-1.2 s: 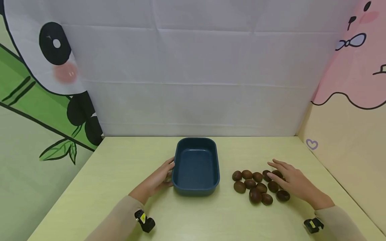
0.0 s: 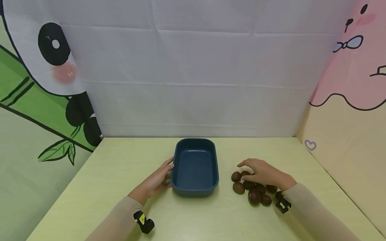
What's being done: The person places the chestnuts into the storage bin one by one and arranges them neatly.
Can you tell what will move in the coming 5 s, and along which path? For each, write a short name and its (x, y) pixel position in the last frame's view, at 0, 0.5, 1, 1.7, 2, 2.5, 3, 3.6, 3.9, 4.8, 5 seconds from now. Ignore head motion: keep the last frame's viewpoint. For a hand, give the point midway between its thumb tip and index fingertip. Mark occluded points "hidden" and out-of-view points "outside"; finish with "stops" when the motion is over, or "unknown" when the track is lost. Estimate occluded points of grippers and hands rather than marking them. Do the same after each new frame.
brown chestnut: (236, 177) (235, 177) (235, 177) (229, 160) (217, 155) (198, 148) (189, 147) (188, 153) stops
right hand: (234, 171) (230, 176) (229, 178) (222, 162) (211, 157) (192, 150) (183, 149) (182, 154) (183, 153) (185, 147) (191, 145)

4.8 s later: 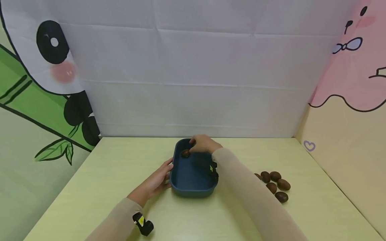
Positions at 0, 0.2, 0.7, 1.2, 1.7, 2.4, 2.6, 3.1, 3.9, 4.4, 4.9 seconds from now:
brown chestnut: (238, 189) (238, 189) (238, 189) (238, 189) (238, 189) (238, 188) (238, 188) (236, 179) (214, 159) (190, 154) (184, 152)
right hand: (185, 147) (190, 145) (204, 146) (217, 161) (228, 178) (230, 188) (230, 188) (228, 179) (206, 160) (184, 154) (176, 153)

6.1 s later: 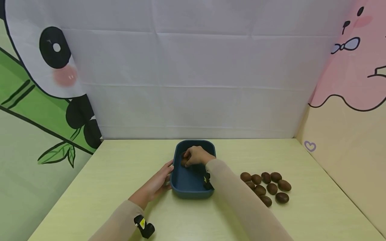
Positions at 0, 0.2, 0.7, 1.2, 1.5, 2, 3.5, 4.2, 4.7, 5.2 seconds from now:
brown chestnut: (245, 177) (245, 177) (245, 177) (245, 177) (245, 177) (245, 177) (244, 175) (234, 165) (210, 158) (189, 160)
right hand: (179, 162) (179, 161) (181, 157) (188, 156) (196, 156) (215, 157) (237, 175) (227, 166) (203, 161) (182, 163)

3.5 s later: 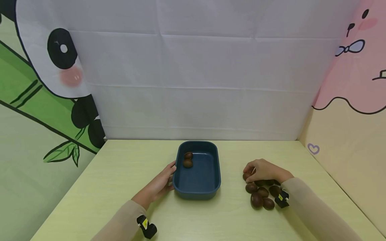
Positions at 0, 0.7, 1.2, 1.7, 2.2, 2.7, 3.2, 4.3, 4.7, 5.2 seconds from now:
brown chestnut: (247, 177) (237, 166) (213, 159) (192, 161) (187, 166) (187, 170) stops
right hand: (239, 177) (230, 168) (205, 161) (185, 164) (179, 168) (181, 170) (180, 168) (197, 163) (212, 164) (231, 174)

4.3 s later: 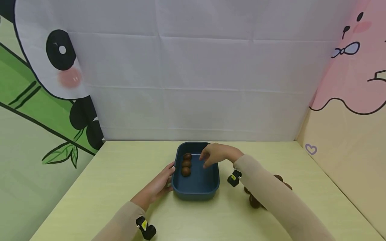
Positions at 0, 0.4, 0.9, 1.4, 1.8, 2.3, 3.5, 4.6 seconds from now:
brown chestnut: (247, 190) (247, 190) (247, 190) (247, 190) (249, 188) (249, 188) (226, 172) (188, 178)
right hand: (196, 163) (211, 164) (230, 174) (242, 185) (242, 187) (242, 187) (219, 172) (181, 179)

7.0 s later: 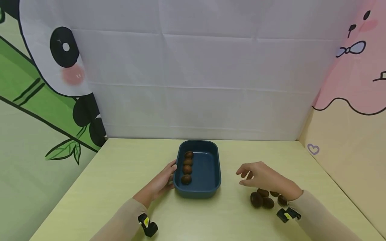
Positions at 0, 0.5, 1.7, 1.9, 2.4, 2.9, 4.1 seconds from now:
large dark brown chestnut: (256, 199) (256, 199) (250, 194) (244, 189) (224, 180) (206, 176) (186, 184)
right hand: (232, 179) (247, 199) (241, 194) (235, 190) (217, 180) (198, 177) (180, 186)

